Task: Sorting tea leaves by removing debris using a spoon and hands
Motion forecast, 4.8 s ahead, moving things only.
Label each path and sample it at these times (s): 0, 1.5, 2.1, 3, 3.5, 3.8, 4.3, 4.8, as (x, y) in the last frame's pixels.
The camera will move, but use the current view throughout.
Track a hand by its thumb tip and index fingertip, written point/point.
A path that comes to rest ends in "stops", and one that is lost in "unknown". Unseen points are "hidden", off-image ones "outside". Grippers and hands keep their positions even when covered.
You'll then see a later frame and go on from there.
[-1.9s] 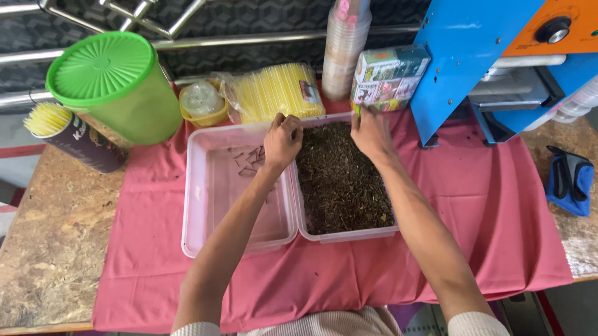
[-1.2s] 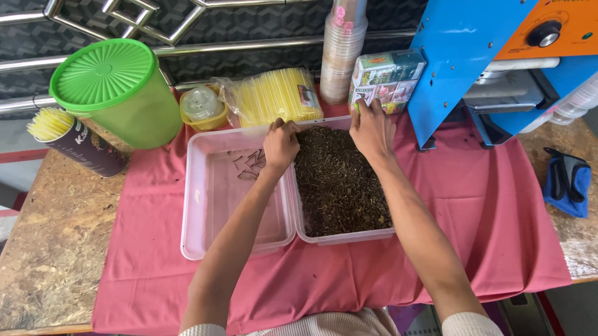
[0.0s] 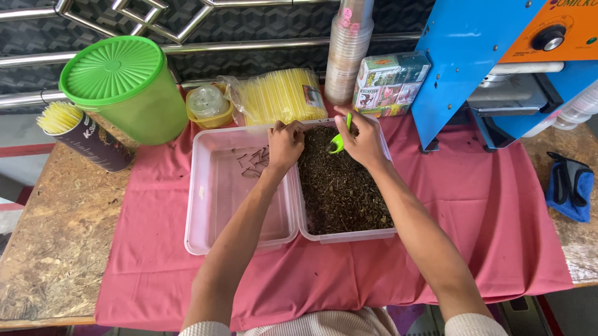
green plastic spoon: (341, 138) (321, 144) (322, 139) (329, 138) (345, 124) (350, 120) (367, 114) (355, 129)
left hand: (300, 133)/(304, 132) (293, 131)/(298, 130) (299, 140)/(295, 140) (305, 141)/(306, 134) (303, 138)/(304, 133) (303, 135)/(311, 128) (321, 141)/(324, 138) (317, 143)/(322, 139)
right hand: (335, 116)/(332, 109) (323, 127)/(320, 137) (326, 124)/(323, 132) (330, 118)/(329, 124) (345, 112)/(344, 115) (353, 108)/(351, 110) (362, 112)/(362, 112) (365, 109)/(360, 103)

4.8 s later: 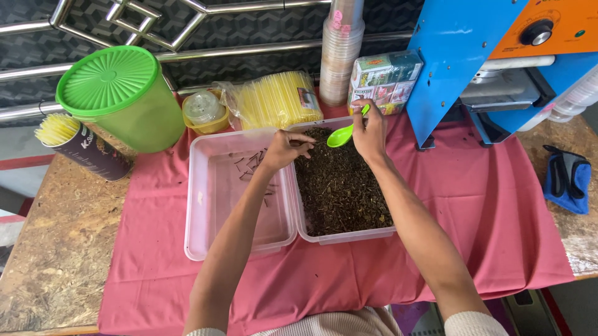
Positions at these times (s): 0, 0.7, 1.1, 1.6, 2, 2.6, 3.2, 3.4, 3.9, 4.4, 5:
green plastic spoon: (348, 131) (343, 135) (345, 135) (337, 132) (335, 136) (341, 134) (347, 126) (348, 124) (338, 130) stops
right hand: (356, 110)/(351, 105) (353, 116)/(346, 112) (355, 114)/(348, 110) (342, 116)/(333, 111) (337, 117)/(331, 114) (348, 116)/(342, 111) (359, 108)/(352, 105) (363, 106)/(355, 104) (351, 110)/(342, 112) stops

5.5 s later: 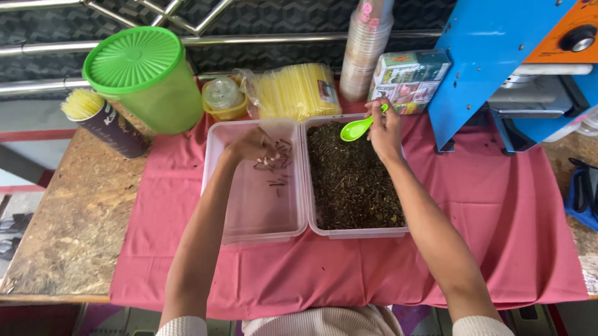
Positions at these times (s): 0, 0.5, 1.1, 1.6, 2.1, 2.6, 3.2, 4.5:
green plastic spoon: (363, 125) (374, 104) (355, 105) (361, 103) (360, 100) (353, 113) (354, 117) (354, 117)
left hand: (278, 156)/(278, 157) (301, 134)/(301, 130) (332, 126)/(333, 123) (333, 122)/(332, 122) (333, 125)/(334, 126) (329, 124)/(331, 126) (329, 120)/(332, 121) (319, 122)/(323, 126)
right hand: (377, 103)/(367, 105) (371, 109)/(375, 110) (351, 104)/(355, 109) (355, 97)/(355, 109) (358, 98)/(363, 99) (346, 113)/(351, 122) (356, 100)/(352, 111) (348, 105)/(356, 111)

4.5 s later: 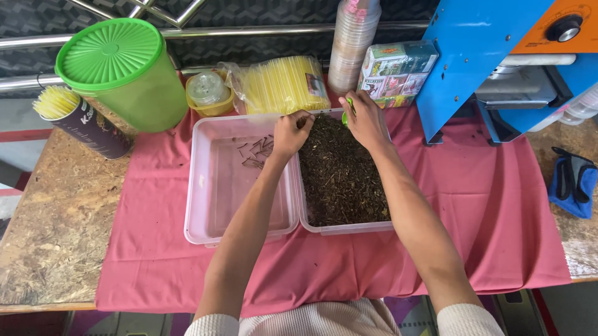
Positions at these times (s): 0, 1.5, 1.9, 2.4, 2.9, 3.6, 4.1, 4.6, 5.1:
green plastic spoon: (347, 113) (342, 123) (342, 126) (342, 127) (358, 117) (362, 113) (351, 113) (346, 119) (361, 98)
left hand: (310, 119)/(314, 122) (317, 132)/(321, 130) stops
right hand: (340, 101)/(348, 106) (347, 96)/(343, 88) (347, 97)/(340, 92) (348, 97)/(340, 94) (359, 91)/(356, 85) (359, 94)/(358, 93) (354, 93)/(350, 87) (354, 95)/(348, 90) (361, 96)/(359, 95)

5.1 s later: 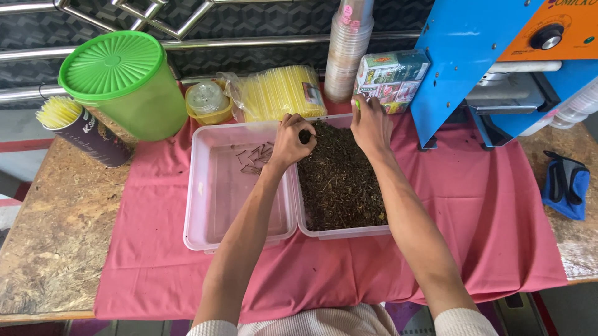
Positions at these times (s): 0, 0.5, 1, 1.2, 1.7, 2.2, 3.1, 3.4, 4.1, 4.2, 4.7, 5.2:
green plastic spoon: (356, 105) (352, 120) (339, 119) (336, 116) (335, 114) (321, 118) (318, 125) (316, 128) (330, 129) (331, 128) (319, 117) (313, 129)
left hand: (312, 137)/(313, 135) (313, 127)/(312, 128) (308, 124)/(306, 125) (305, 120)/(304, 123) (302, 118)/(299, 119) stops
right hand: (355, 102)/(354, 101) (343, 108)/(342, 112) (346, 104)/(337, 99) (343, 106)/(332, 101) (339, 106)/(337, 100) (330, 110)/(325, 111) (319, 118)/(322, 110) (313, 125)/(315, 119) (325, 125)/(328, 118) (327, 123)/(329, 116) (323, 114)/(327, 109) (312, 125)/(310, 122)

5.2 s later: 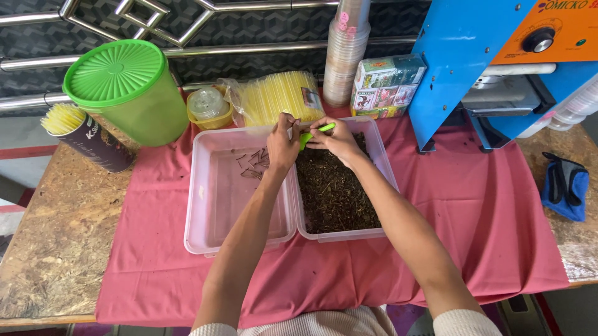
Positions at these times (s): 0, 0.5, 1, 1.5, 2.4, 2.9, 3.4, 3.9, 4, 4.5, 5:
green plastic spoon: (312, 134) (328, 128) (329, 141) (342, 190) (324, 156) (324, 139) (339, 119) (361, 122) (364, 124) (357, 119) (360, 128)
right hand: (311, 131)/(309, 127) (329, 123)/(327, 117) (335, 135)/(337, 129) (341, 187)/(335, 183) (323, 150)/(322, 145) (325, 131)/(327, 127) (342, 111)/(348, 109) (360, 103)/(364, 102) (361, 104)/(365, 103) (352, 119)/(348, 113) (350, 124)/(351, 127)

